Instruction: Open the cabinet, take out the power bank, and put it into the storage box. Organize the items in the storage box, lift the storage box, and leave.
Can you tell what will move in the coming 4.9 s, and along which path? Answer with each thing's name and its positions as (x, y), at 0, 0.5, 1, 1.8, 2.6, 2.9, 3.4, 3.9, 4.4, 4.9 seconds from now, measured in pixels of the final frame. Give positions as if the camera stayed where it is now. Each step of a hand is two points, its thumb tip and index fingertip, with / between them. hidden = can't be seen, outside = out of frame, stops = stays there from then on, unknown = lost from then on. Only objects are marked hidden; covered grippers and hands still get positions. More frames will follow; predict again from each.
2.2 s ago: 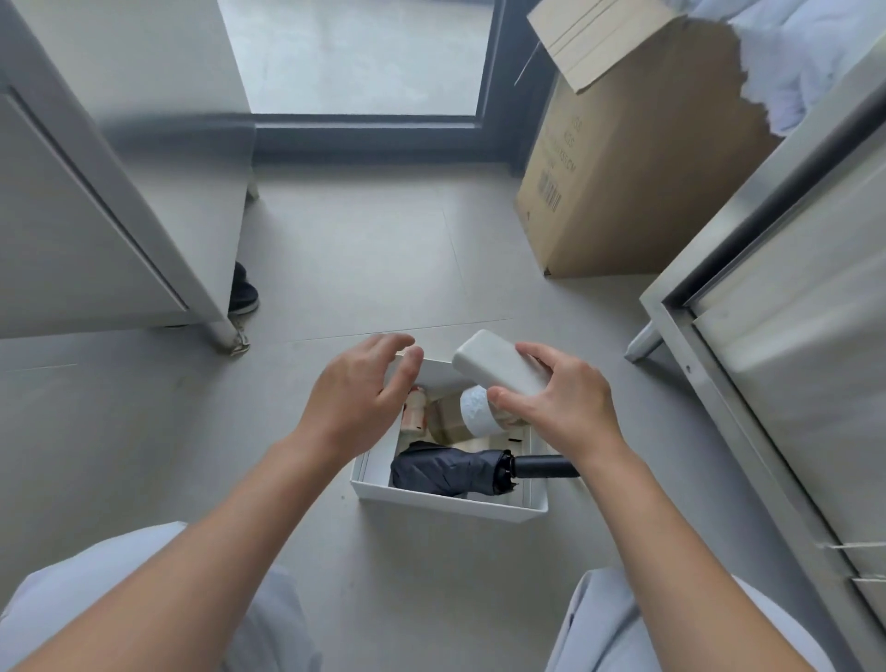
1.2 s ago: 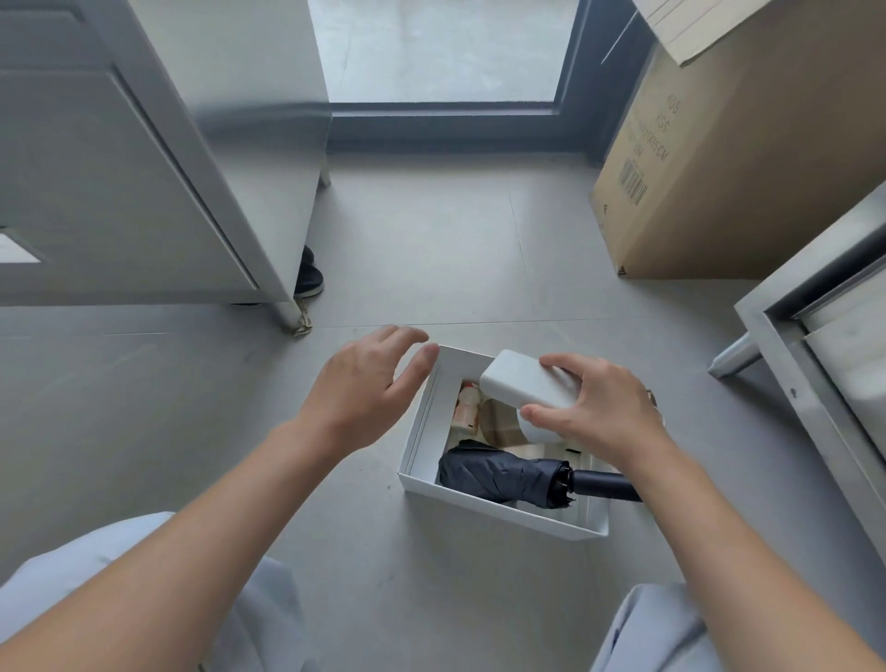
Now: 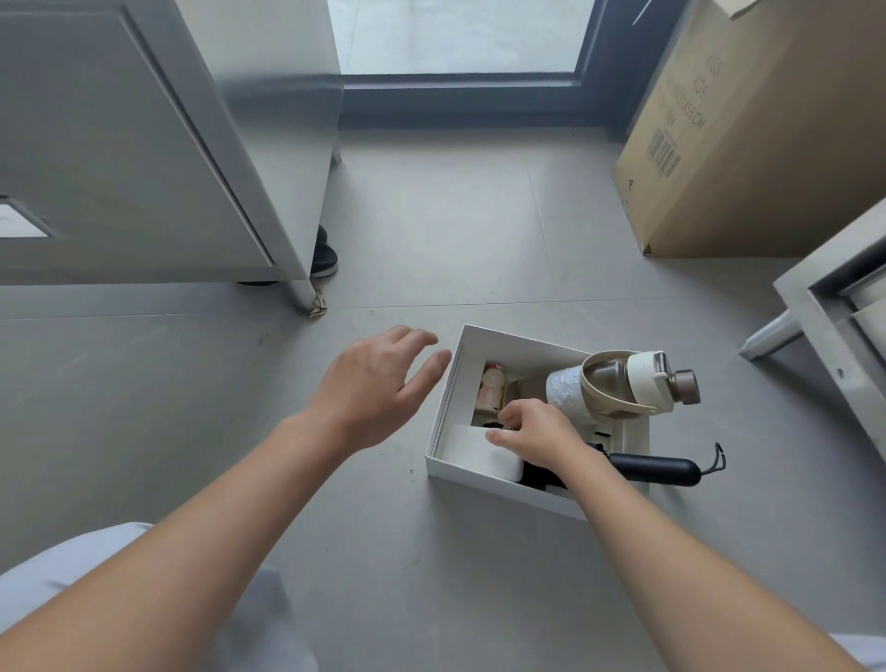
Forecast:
left hand: (444, 353)/(436, 347) (450, 349)/(441, 348) (467, 344)/(457, 347) (516, 341)/(494, 331) (520, 321)/(494, 317) (638, 90)/(548, 164) unknown
right hand: (489, 432)/(500, 419) (510, 436)/(525, 439) (510, 392)/(514, 388) (563, 357)/(579, 329) (546, 346)/(562, 320) (725, 183)/(723, 172) unknown

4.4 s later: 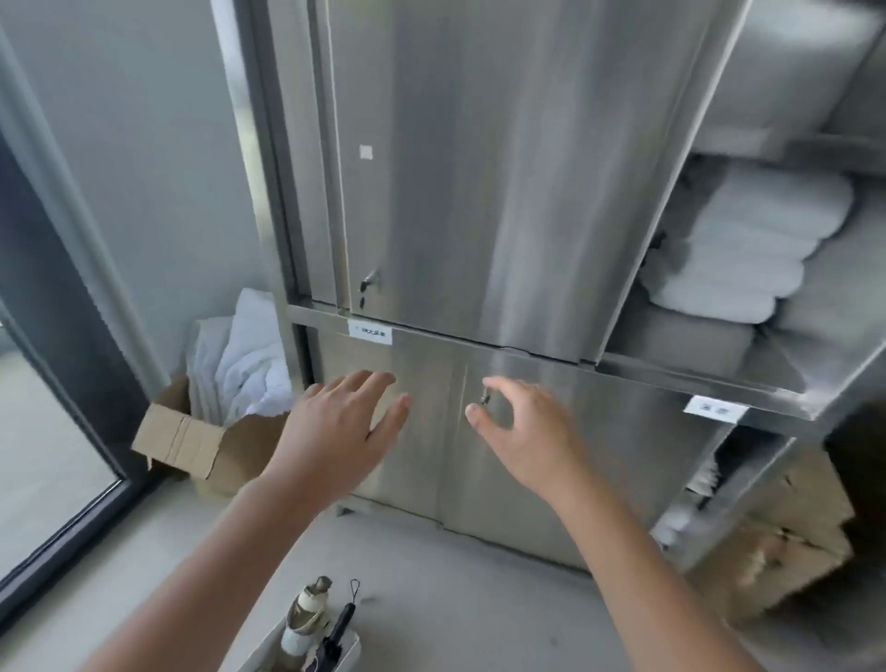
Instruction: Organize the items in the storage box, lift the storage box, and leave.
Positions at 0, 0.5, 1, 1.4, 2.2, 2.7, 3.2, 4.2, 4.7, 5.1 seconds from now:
tall steel sliding cabinet door with key: (519, 173) (519, 173) (519, 173) (519, 173) (519, 173) (535, 140) (544, 144) (681, 164) (711, 169) (736, 181)
left hand: (406, 395)/(393, 384) outside/(822, 479) outside (811, 416)/(763, 398) (658, 267)/(633, 264) (682, 256)/(656, 242) (698, 254)/(666, 238) (874, 285)/(831, 263) outside outside
right hand: (472, 402)/(485, 376) outside outside outside/(874, 405) (698, 277)/(698, 260) (717, 275)/(715, 260) (744, 278)/(745, 262) outside outside outside

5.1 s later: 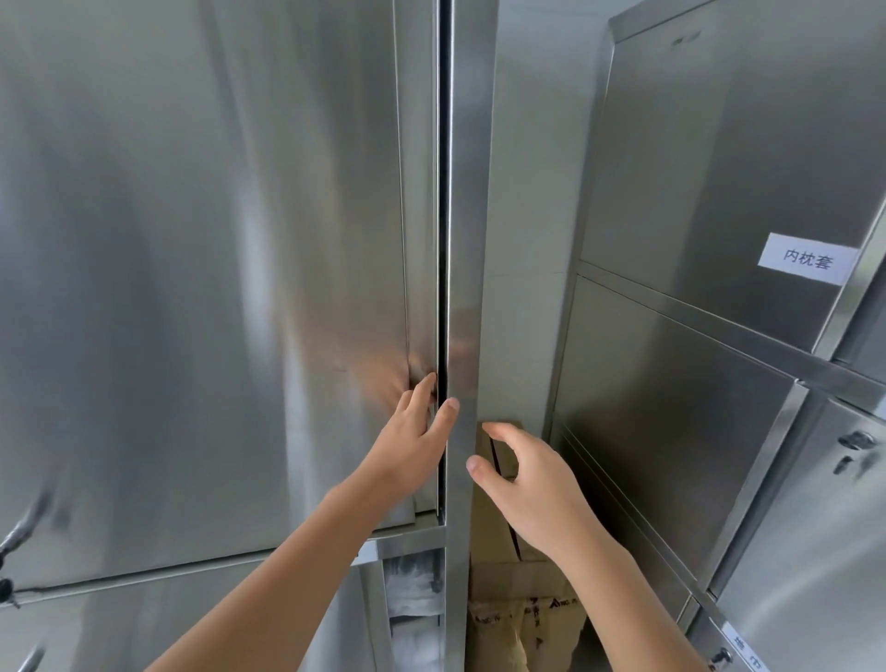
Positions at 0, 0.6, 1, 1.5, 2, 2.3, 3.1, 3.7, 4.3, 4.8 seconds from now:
tall steel sliding cabinet door with key: (221, 284) (266, 422) stops
short steel sliding cabinet door: (194, 623) (194, 623) (194, 623) (171, 630) (50, 671) outside outside outside (79, 667) (212, 645)
left hand: (454, 397)/(435, 371) (368, 549)/(368, 533) (336, 608)/(334, 602) (278, 626)/(282, 619) (172, 667)/(183, 661) outside outside (228, 619)/(225, 614) (309, 610)/(299, 597) (404, 606)/(391, 567)
right hand: (469, 455)/(483, 415) (427, 542)/(435, 507) (374, 602)/(392, 573) (329, 607)/(369, 567) (220, 635)/(275, 588) (178, 642)/(235, 594) outside/(299, 667) outside/(312, 623) (355, 658)/(384, 617) (439, 652)/(464, 614)

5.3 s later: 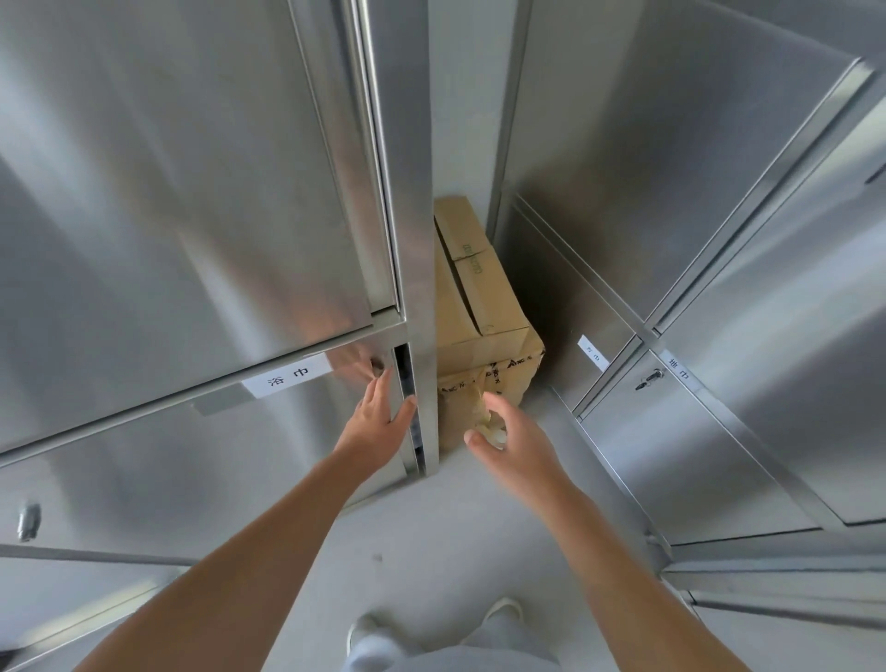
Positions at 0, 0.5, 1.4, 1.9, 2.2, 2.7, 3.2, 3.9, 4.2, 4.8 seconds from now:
short steel sliding cabinet door: (208, 478) (274, 431) stops
left hand: (412, 397)/(390, 368) (504, 373)/(503, 341) unknown
right hand: (469, 431)/(484, 390) (573, 398)/(598, 370) unknown

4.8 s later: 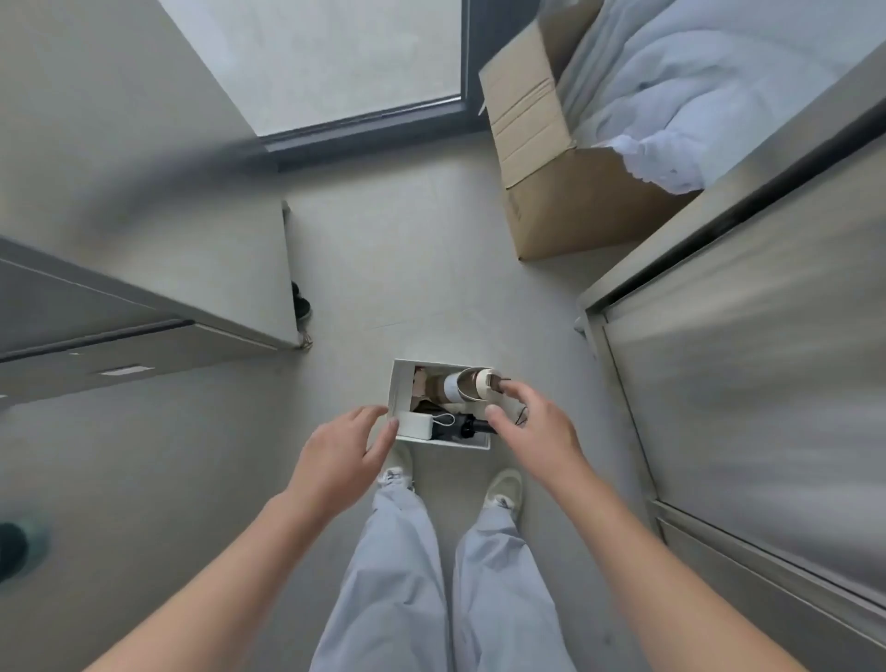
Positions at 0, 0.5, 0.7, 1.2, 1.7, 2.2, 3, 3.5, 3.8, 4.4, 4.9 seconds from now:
white power bank: (414, 425) (414, 425) (414, 425) (414, 425) (414, 425) (414, 425) (455, 436) (467, 437) (468, 438) (480, 453) (479, 454)
white storage box: (442, 405) (442, 405) (442, 405) (442, 405) (442, 405) (442, 403) (469, 405) (480, 409) (482, 413) (480, 423) (479, 421)
left hand: (393, 420)/(387, 409) (404, 403)/(396, 397) (399, 404)/(393, 399) (399, 402)/(388, 398) (396, 408)/(387, 405) (393, 423)/(385, 421) (440, 447)/(429, 432) (445, 385)/(439, 379) (450, 388)/(443, 382) (453, 396)/(451, 397) (444, 394)/(447, 398)
right hand: (489, 405)/(499, 387) (485, 403)/(493, 400) (489, 408)/(496, 405) (487, 414)/(493, 412) (490, 435)/(494, 437) (485, 450)/(488, 463) (485, 427)/(505, 423) (493, 429)/(498, 425) (490, 429)/(495, 424) (505, 436)/(506, 436) (505, 441)/(504, 435)

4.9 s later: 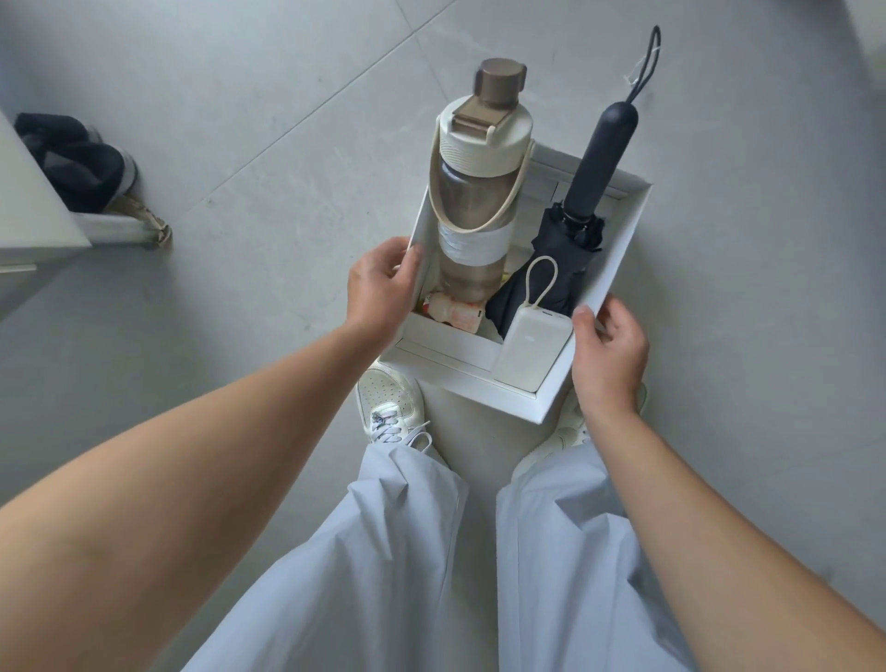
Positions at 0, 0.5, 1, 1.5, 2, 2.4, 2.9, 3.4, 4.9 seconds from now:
white power bank: (532, 348) (533, 358) (503, 420) (348, 557) outside outside hidden hidden outside
white storage box: (518, 277) (509, 290) (433, 317) (175, 384) outside outside hidden hidden outside
left hand: (416, 248)/(428, 256) (405, 263)/(411, 277) (259, 304)/(278, 292) outside outside outside unknown
right hand: (585, 314)/(580, 299) (583, 323)/(573, 327) (575, 345)/(549, 337) (421, 367)/(343, 548) outside outside unknown

